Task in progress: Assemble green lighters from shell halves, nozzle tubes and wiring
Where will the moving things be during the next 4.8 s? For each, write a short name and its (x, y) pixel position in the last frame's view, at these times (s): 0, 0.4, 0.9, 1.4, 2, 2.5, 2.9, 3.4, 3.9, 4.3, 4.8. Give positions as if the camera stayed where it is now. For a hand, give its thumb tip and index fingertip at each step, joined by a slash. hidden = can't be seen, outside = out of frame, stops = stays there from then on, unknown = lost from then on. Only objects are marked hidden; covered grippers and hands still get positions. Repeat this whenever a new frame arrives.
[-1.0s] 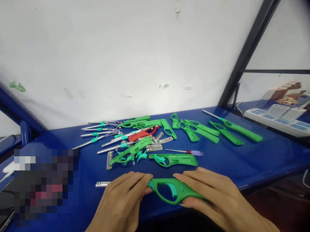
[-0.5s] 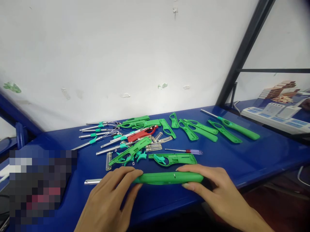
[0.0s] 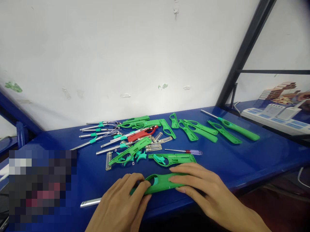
small screwdriver with red and purple handle: (187, 151) (187, 151) (187, 151) (187, 151) (187, 150) (187, 150) (191, 145) (254, 119) hidden hidden hidden
left hand: (144, 191)/(152, 183) (128, 166)/(132, 165) (116, 164)/(120, 165) (118, 163)/(121, 163) (120, 162)/(123, 161) (120, 173)/(122, 174) (123, 167)/(123, 172) (159, 142)/(167, 141) (183, 163)/(188, 167) stops
right hand: (180, 188)/(169, 181) (195, 163)/(187, 161) (200, 149)/(194, 147) (197, 153)/(193, 151) (197, 153)/(192, 150) (197, 153)/(192, 150) (202, 147)/(196, 143) (275, 101)/(250, 112) (252, 122)/(233, 126) (246, 125)/(229, 128) (242, 129)/(223, 130)

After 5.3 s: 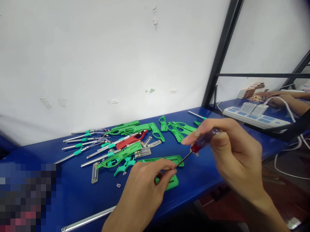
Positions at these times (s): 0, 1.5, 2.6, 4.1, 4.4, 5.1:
green lighter with metal nozzle: (169, 184) (160, 182) (161, 183) (156, 186) stops
small screwdriver with red and purple handle: (195, 148) (186, 152) (177, 158) (176, 159) (175, 164) (175, 163)
left hand: (173, 169)/(179, 171) (174, 171)/(182, 160) (172, 186)/(175, 179) (152, 193)/(161, 185) (153, 194)/(161, 184) (157, 197)/(162, 184)
right hand: (211, 133)/(195, 136) (191, 139)/(177, 139) (175, 151)/(163, 145) (175, 160)/(160, 147) (173, 158)/(166, 152) (180, 158)/(164, 158)

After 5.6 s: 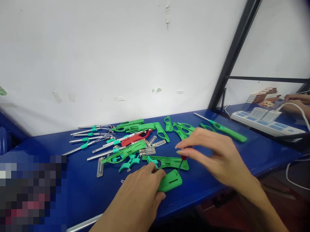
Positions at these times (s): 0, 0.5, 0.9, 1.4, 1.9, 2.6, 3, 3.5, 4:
green lighter with metal nozzle: (160, 184) (160, 184) (160, 183) (160, 187) (161, 186) (160, 188) (158, 189) (155, 183) (164, 155)
small screwdriver with red and purple handle: (184, 159) (183, 163) (182, 161) (177, 164) (177, 164) (183, 160) (188, 134) (180, 141) (180, 141)
left hand: (160, 193)/(165, 183) (158, 193)/(165, 182) (159, 194)/(165, 182) (160, 197)/(167, 184) (159, 198)/(165, 183) (155, 200)/(163, 184) (146, 200)/(164, 188) (146, 190)/(167, 180) (130, 154)/(141, 151)
right hand: (183, 151)/(177, 149) (180, 153)/(174, 150) (178, 154)/(171, 154) (178, 157)/(175, 156) (178, 159)/(170, 154) (187, 147)/(180, 144) (187, 134)/(186, 136) (172, 163)/(165, 160) (186, 155)/(167, 149)

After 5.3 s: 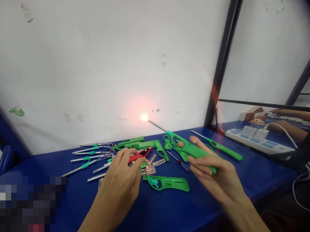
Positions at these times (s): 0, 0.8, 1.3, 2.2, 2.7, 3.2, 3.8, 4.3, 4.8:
green lighter with metal nozzle: (186, 148) (218, 126) (228, 136) (239, 148) (239, 148) (239, 148) (239, 148) (239, 148) (231, 142)
green shell cover half: (194, 153) (194, 153) (194, 153) (194, 153) (194, 153) (194, 153) (194, 153) (203, 158) (205, 158)
left hand: (136, 164)/(145, 160) (138, 166)/(148, 166) (142, 168)/(148, 169) (141, 169)/(146, 167) stops
right hand: (194, 161)/(191, 139) (221, 129)/(219, 123) unknown

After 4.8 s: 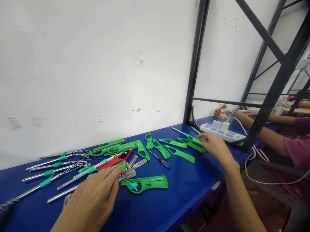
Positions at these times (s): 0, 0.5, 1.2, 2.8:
green lighter with metal nozzle: (203, 137) (208, 143) stops
green open shell half: (162, 150) (162, 150) (161, 150) (129, 225)
left hand: (116, 177)/(124, 172) (116, 177)/(123, 172) (116, 178)/(123, 173) (86, 177)/(85, 170)
right hand: (196, 140)/(196, 137) (173, 148)/(172, 143) (165, 158)/(163, 156) (152, 209)/(141, 213)

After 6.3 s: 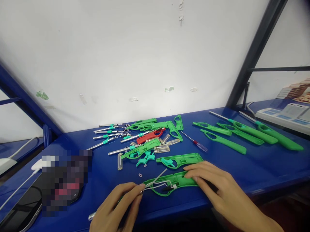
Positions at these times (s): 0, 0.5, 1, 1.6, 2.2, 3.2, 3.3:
metal nozzle tube with teal collar and wires: (131, 195) (133, 193) (131, 196) (132, 194) (133, 192) (135, 182) (135, 182)

